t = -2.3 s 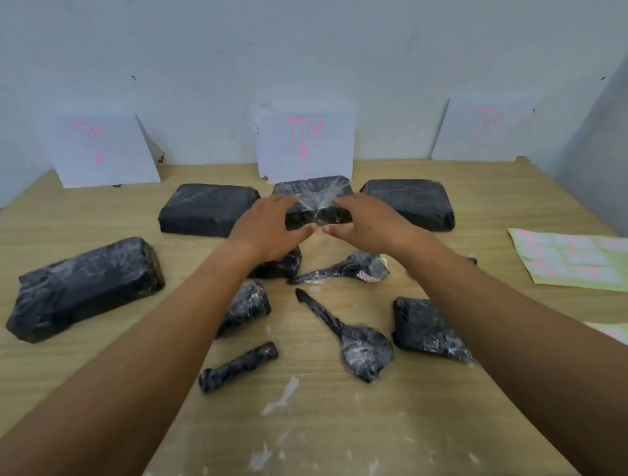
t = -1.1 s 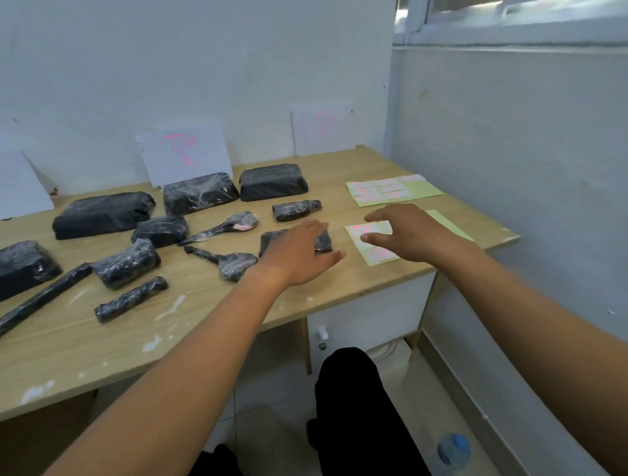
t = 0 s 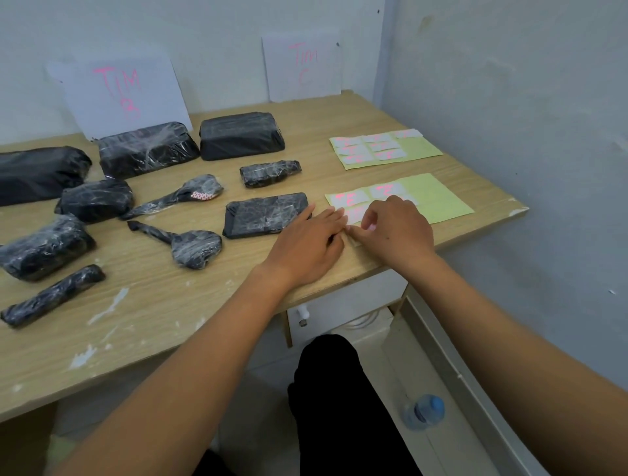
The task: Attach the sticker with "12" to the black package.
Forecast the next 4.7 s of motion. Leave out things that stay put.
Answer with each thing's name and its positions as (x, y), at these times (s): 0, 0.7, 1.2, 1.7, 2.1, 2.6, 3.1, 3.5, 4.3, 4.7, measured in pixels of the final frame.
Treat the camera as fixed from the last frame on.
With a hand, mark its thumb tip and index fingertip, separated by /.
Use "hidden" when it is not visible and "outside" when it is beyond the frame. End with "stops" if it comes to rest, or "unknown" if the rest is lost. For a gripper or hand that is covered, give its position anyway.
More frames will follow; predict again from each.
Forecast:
white sticker with pink writing (12): hidden hidden (369, 232) (371, 234) (371, 233) (392, 222) (414, 204) (389, 201) (302, 201) (272, 199)
yellow-green sticker backing sheet: (417, 199) (415, 199) (406, 198) (410, 202) (410, 203) (403, 205) (397, 209) (390, 209) (409, 207) (409, 207)
left hand: (338, 230)/(347, 211) (334, 228)/(349, 211) (350, 225)/(353, 219) (361, 226)/(360, 211) (361, 226)/(359, 212) (358, 225)/(360, 211) (359, 226)/(360, 212) (361, 219)/(358, 203) (299, 195)/(297, 190) (257, 193)/(259, 192)
right hand: (347, 222)/(363, 226) (352, 219)/(362, 221) (372, 220)/(383, 233) (374, 225)/(375, 236) (376, 229)/(387, 243) (400, 212)/(392, 224) (430, 196)/(427, 206) (393, 198)/(388, 210) (313, 193)/(301, 189) (281, 191)/(286, 200)

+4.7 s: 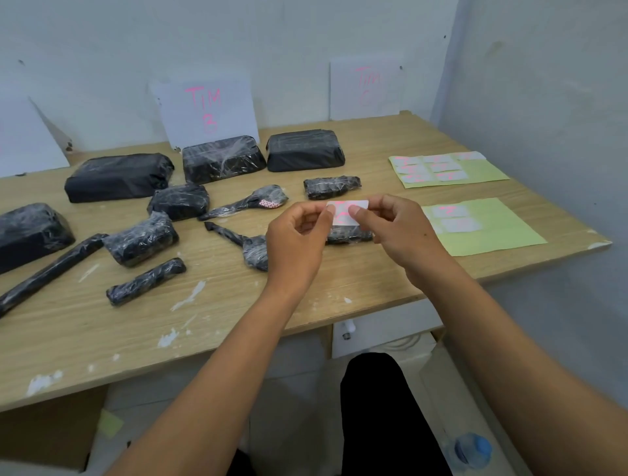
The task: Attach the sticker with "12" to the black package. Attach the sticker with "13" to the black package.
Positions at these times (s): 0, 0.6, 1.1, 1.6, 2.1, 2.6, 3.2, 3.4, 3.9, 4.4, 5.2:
white sticker with pink writing (12): (346, 212) (324, 201) (325, 213) (324, 213) (322, 216) (323, 216) (326, 219) (325, 219) (324, 218) (327, 219) (342, 210)
left hand: (330, 206)/(333, 205) (314, 199)/(316, 200) (319, 208)/(313, 216) (317, 207)/(311, 215) (314, 209)/(299, 204) (301, 214)/(306, 210) (312, 237)/(318, 212) (318, 237)/(315, 220) (321, 238)/(327, 208) (319, 236)/(324, 214) (403, 241)/(387, 204)
right hand: (351, 206)/(354, 214) (333, 195)/(336, 208) (326, 212)/(337, 221) (322, 213)/(338, 218) (331, 211)/(343, 209) (346, 215)/(341, 211) (335, 238)/(337, 225) (337, 241)/(344, 238) (335, 237)/(329, 215) (338, 241)/(335, 232) (415, 223)/(414, 216)

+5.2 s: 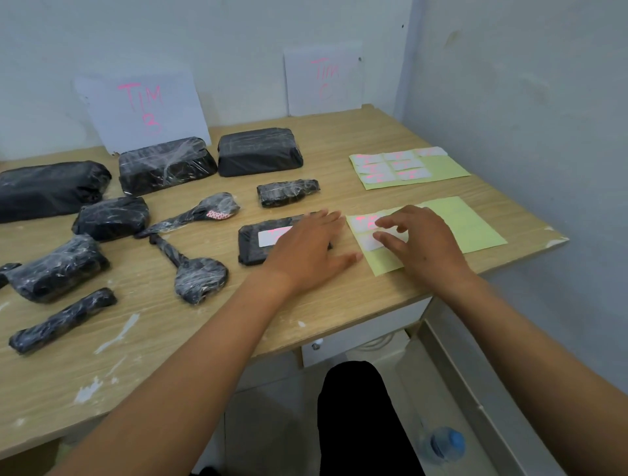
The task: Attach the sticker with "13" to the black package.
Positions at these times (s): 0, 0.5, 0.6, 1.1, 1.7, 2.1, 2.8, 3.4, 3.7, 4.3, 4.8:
white sticker with pink writing (13): (371, 239) (371, 239) (371, 239) (367, 241) (380, 229) (395, 219) (398, 204) (334, 188) (316, 188) (275, 170) (274, 174)
yellow-green sticker backing sheet: (446, 231) (442, 232) (441, 231) (441, 233) (443, 231) (421, 246) (429, 235) stops
left hand: (362, 251)/(346, 210) (377, 257)/(362, 216) (377, 257)/(361, 216) (375, 256)/(361, 215) (374, 255)/(360, 214) (375, 257)/(359, 215) (365, 230)/(360, 210) (333, 181)/(339, 193) (306, 188)/(310, 194) (270, 171)/(266, 165) (266, 168)/(265, 173)
right hand: (375, 230)/(375, 221) (363, 250)/(367, 237) (361, 249)/(367, 237) (364, 244)/(369, 252) (382, 218)/(382, 231) (407, 204)/(399, 214) (413, 195)/(406, 200) (334, 200)/(333, 195) (318, 196)/(312, 192) (289, 165)/(291, 171) (280, 172)/(287, 177)

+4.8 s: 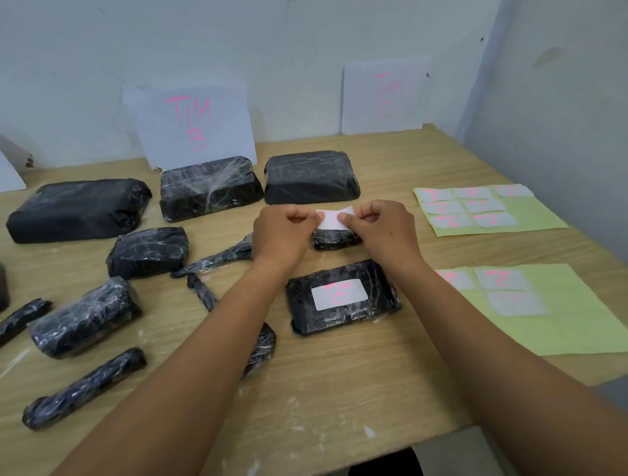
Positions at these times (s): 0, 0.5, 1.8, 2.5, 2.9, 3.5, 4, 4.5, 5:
white sticker with pink writing (13): (336, 219) (335, 227) (335, 223) (341, 226) (339, 228) (340, 227) (340, 228) (341, 227) (346, 228)
left hand: (323, 207)/(322, 212) (327, 217)/(319, 221) (320, 242)/(337, 211) (326, 237)/(328, 225) (325, 227)/(325, 220) (332, 232)/(328, 210) (334, 239)/(324, 240) (334, 236)/(337, 217) (343, 236)/(336, 214)
right hand: (339, 212)/(348, 219) (339, 217)/(349, 224) (343, 235)/(336, 224) (352, 237)/(357, 241) (359, 221)/(357, 220) (349, 230)/(349, 219) (360, 236)/(361, 240) (355, 231)/(347, 220) (370, 230)/(367, 219)

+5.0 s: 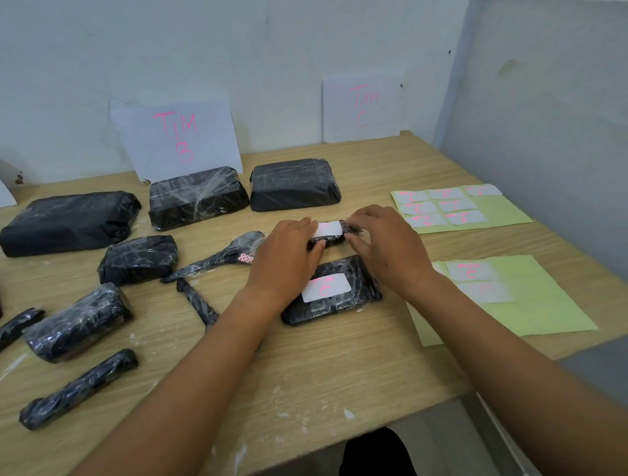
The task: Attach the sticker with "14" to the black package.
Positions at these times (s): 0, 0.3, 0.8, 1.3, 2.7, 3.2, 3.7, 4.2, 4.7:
white sticker with pink writing (14): (484, 292) (484, 292) (484, 292) (484, 292) (488, 281) (525, 272) (513, 262) (459, 280) (382, 265)
yellow-green sticker backing sheet: (494, 298) (494, 298) (494, 298) (477, 305) (471, 297) (472, 295) (480, 295) stops
left hand: (323, 237)/(316, 217) (378, 259)/(366, 226) (463, 302)/(447, 262) (460, 305)/(453, 271) (459, 301)/(456, 267) (459, 302)/(460, 273) (465, 292)/(462, 277) (439, 254)/(446, 256) (373, 257)/(372, 248)
right hand: (348, 230)/(346, 220) (388, 237)/(388, 216) (466, 291)/(470, 285) (466, 294)/(468, 293) (498, 273)/(493, 284) (550, 259)/(535, 263) (529, 250)/(520, 257) (440, 270)/(438, 273) (390, 267)/(408, 242)

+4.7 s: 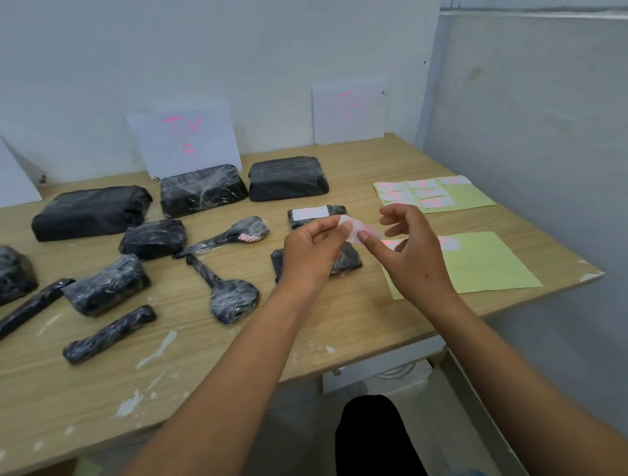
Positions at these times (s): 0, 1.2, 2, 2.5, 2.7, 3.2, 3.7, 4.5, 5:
white sticker with pink writing (14): (356, 231) (237, 208) (239, 222) (238, 225) (241, 225) (234, 222) (238, 224) stops
left hand: (348, 223)/(347, 217) (230, 205)/(226, 205) (230, 215)/(228, 220) (229, 221)/(225, 218) (226, 221)/(226, 217) (233, 230)/(242, 218) (225, 247)/(235, 225) (225, 238)/(242, 214) (230, 232)/(231, 238)
right hand: (362, 232)/(377, 212) (246, 201)/(255, 201) (246, 212)/(255, 212) (254, 209)/(265, 211) (270, 212)/(266, 210) (248, 223)/(243, 215) (250, 229)/(260, 230) (254, 233)/(249, 221) (248, 228)/(264, 234)

